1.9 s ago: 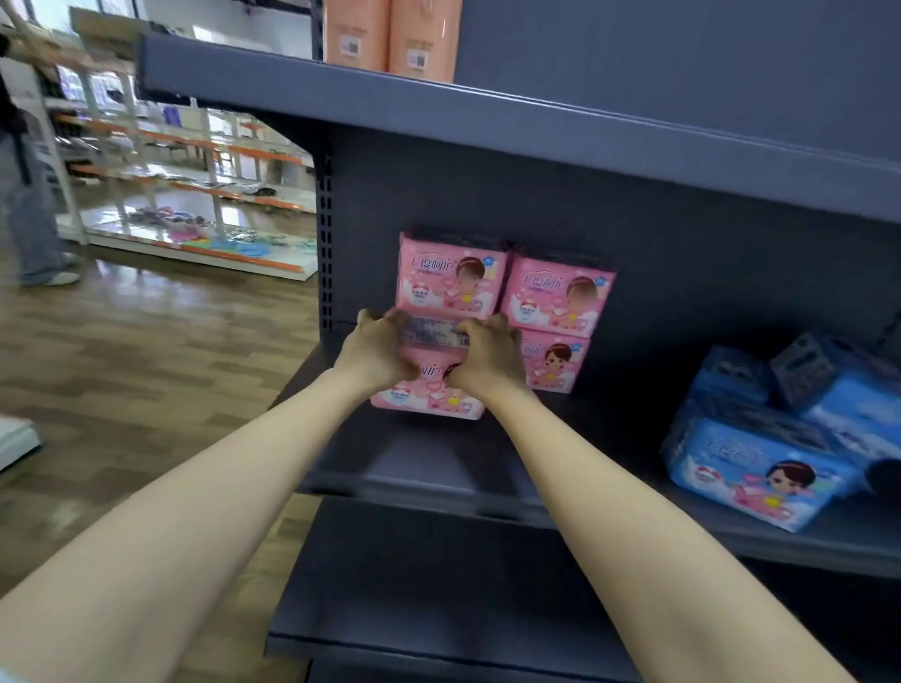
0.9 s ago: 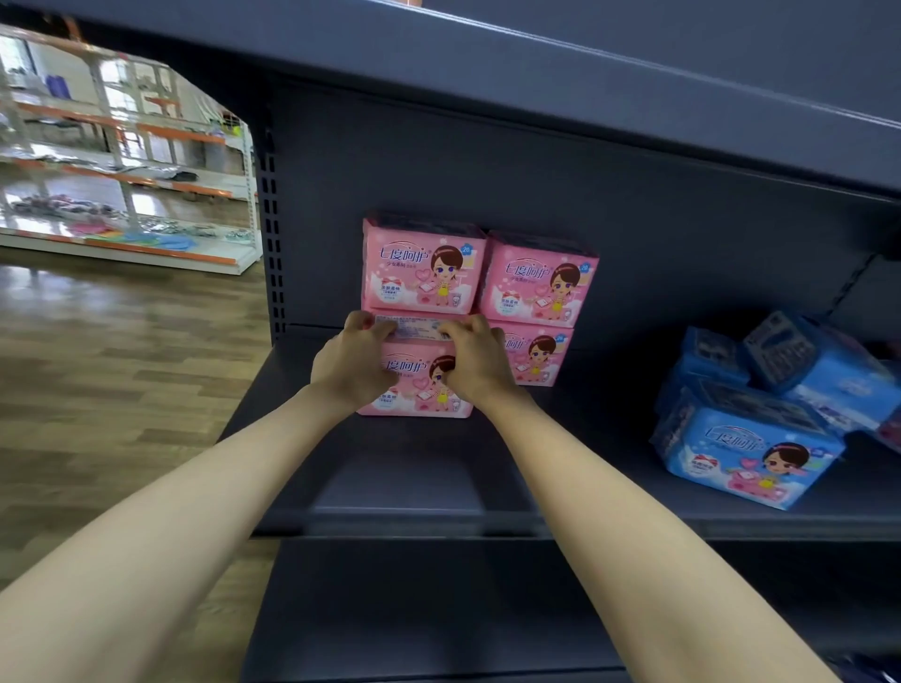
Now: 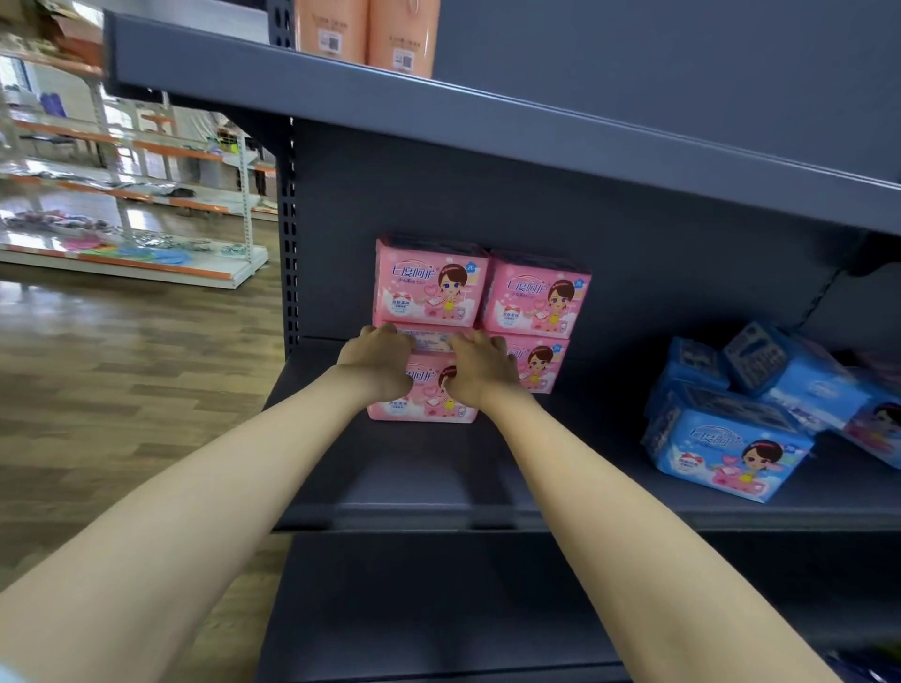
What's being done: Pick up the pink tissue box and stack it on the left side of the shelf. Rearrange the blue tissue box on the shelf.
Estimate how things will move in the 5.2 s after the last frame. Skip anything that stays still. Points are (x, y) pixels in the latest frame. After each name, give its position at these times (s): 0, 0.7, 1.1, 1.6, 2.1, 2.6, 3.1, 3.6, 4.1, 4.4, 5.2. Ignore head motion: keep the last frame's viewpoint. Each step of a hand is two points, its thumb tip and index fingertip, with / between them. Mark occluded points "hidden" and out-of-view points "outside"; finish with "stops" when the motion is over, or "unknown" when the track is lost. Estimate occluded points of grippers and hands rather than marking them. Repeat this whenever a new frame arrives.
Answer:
left hand: (407, 374)/(411, 343) (534, 432)/(542, 407) (672, 488)/(673, 459) (864, 577)/(855, 545) outside outside outside outside outside outside outside
right hand: (448, 379)/(449, 340) (586, 454)/(593, 413) (748, 526)/(749, 484) outside outside outside outside outside outside outside outside

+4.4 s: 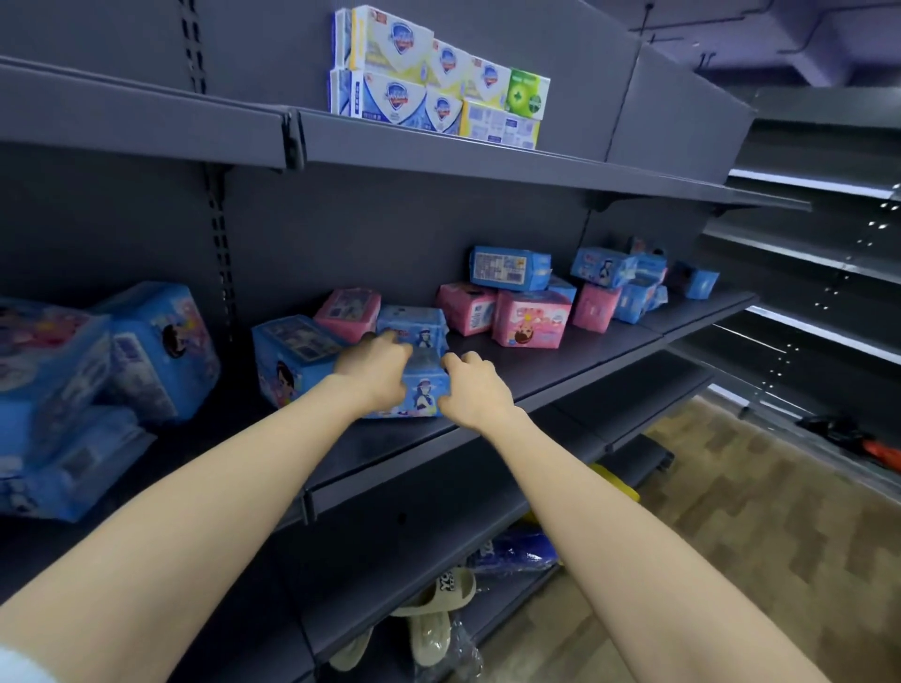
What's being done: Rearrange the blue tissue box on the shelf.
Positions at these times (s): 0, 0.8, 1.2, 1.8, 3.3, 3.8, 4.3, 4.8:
pink tissue pack: (348, 314) (348, 314) (348, 314) (365, 310) (365, 282) (380, 275) (412, 269) (416, 290)
left hand: (400, 375)/(402, 352) (349, 349)/(343, 325) (344, 334)/(333, 312) (377, 329)/(343, 292) (368, 279)/(315, 282) (404, 290)/(353, 276) (426, 290)/(372, 245) (406, 315)/(387, 254)
right hand: (444, 394)/(447, 361) (385, 370)/(385, 344) (374, 347)/(378, 322) (389, 329)/(382, 316) (386, 298)/(386, 294) (408, 280)/(384, 292) (428, 280)/(398, 292) (429, 291)/(425, 317)

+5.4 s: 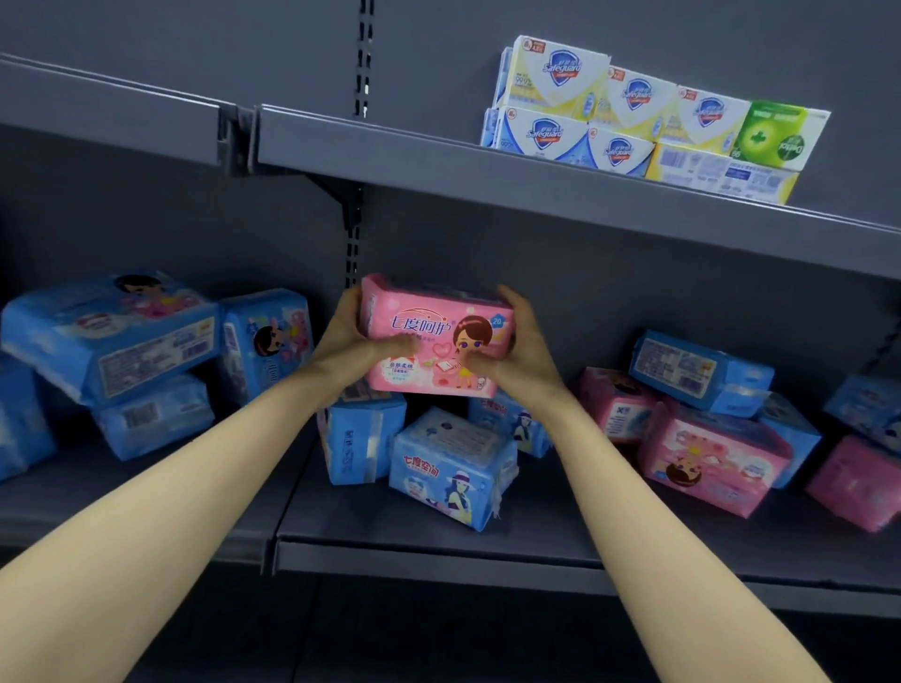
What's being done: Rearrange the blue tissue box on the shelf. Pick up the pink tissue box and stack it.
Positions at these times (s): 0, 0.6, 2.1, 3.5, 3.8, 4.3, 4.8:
pink tissue pack: (438, 339) (335, 346) outside hidden hidden hidden hidden
left hand: (419, 345)/(389, 295) (309, 377)/(275, 276) outside unknown
right hand: (461, 362)/(489, 290) (355, 372)/(380, 299) outside unknown

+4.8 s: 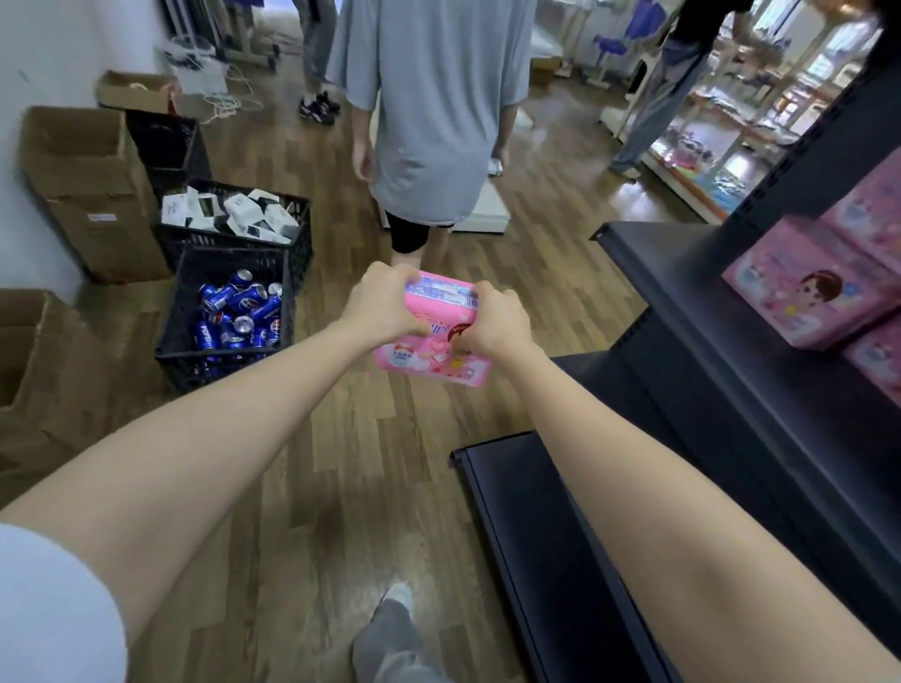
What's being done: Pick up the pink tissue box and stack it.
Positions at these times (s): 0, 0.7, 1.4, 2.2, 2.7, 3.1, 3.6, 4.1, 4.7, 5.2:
pink tissue pack: (436, 330) (617, 212) (710, 246) (797, 331) (891, 382) outside outside outside outside outside
left hand: (431, 332)/(417, 273) (617, 211)/(613, 154) (708, 239)/(728, 190) (791, 315)/(839, 277) (871, 353)/outside outside (896, 342)/outside (890, 338)/outside (890, 340)/outside (871, 364)/outside
right hand: (450, 342)/(471, 297) (636, 224)/(661, 187) (727, 261)/(772, 232) (809, 351)/(877, 339) outside outside outside outside outside outside

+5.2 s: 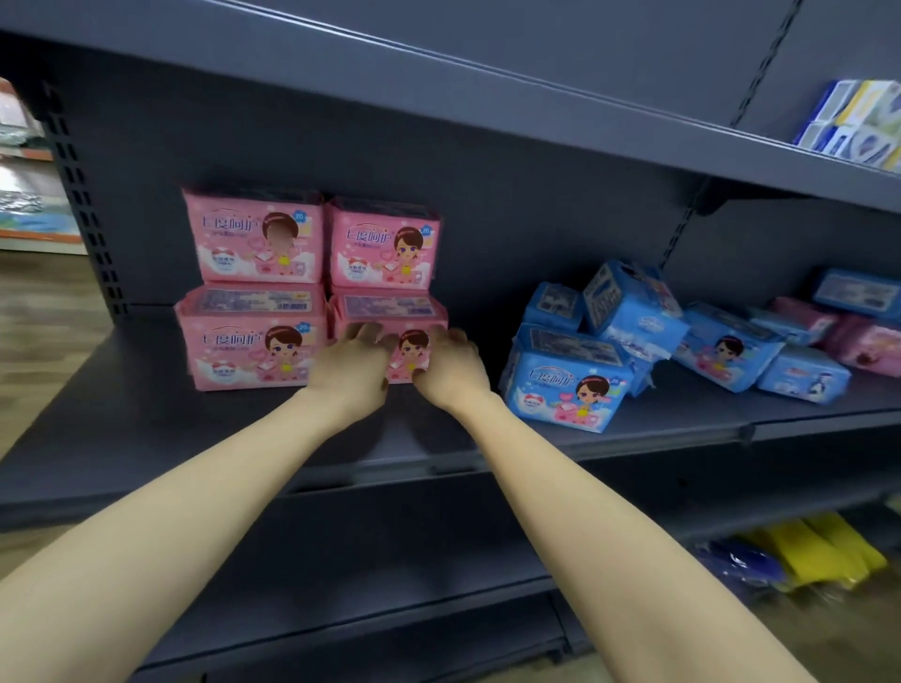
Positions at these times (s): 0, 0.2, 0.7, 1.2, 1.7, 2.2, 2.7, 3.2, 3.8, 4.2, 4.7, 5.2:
left hand: (380, 371)/(393, 324) (407, 406)/(414, 370) (526, 515)/(536, 477) (718, 589)/(725, 562) (877, 605)/(874, 571) outside outside outside outside outside outside outside/(900, 360)
right hand: (418, 370)/(430, 331) (434, 411)/(442, 380) (561, 537)/(576, 498) (789, 643)/(799, 621) outside outside outside outside outside outside outside outside

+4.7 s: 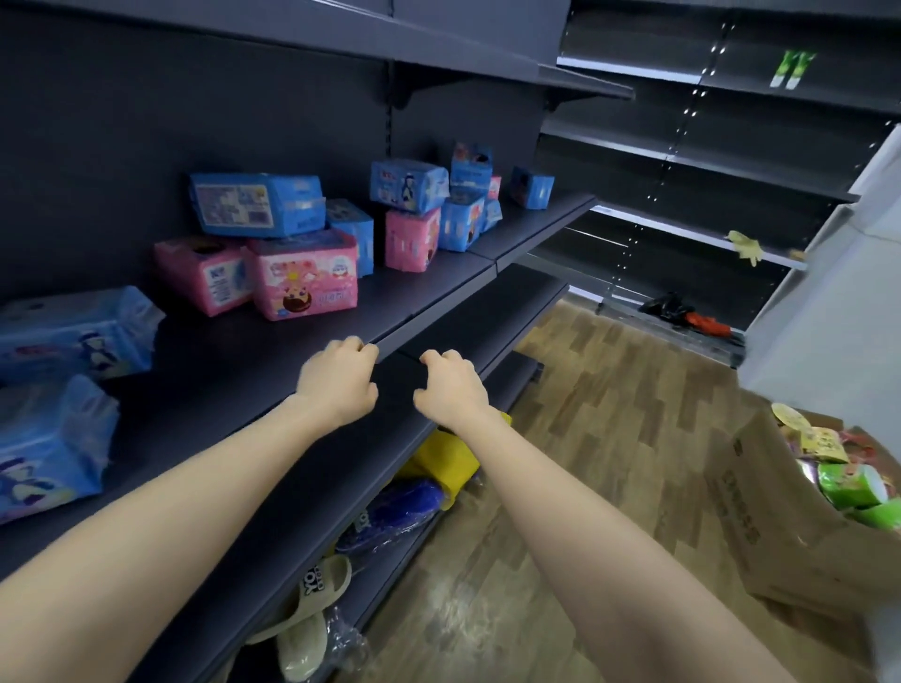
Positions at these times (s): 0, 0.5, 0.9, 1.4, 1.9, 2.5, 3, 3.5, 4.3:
pink tissue pack: (303, 276) (303, 276) (303, 276) (305, 274) (300, 280) (309, 281) (312, 285) (308, 285) (296, 255)
left hand: (372, 379)/(371, 353) (310, 319)/(304, 298) (284, 285)/(270, 255) (285, 274)/(257, 242) (277, 278)/(259, 275) (292, 289)/(266, 267) (289, 279)/(260, 251) (296, 274)/(264, 228) (220, 249)/(227, 220)
right hand: (418, 387)/(425, 356) (355, 333)/(359, 313) (337, 296)/(338, 261) (345, 271)/(345, 229) (330, 287)/(325, 240) (332, 275)/(330, 236) (337, 253)/(330, 236) (341, 256)/(333, 251) (340, 247)/(340, 242)

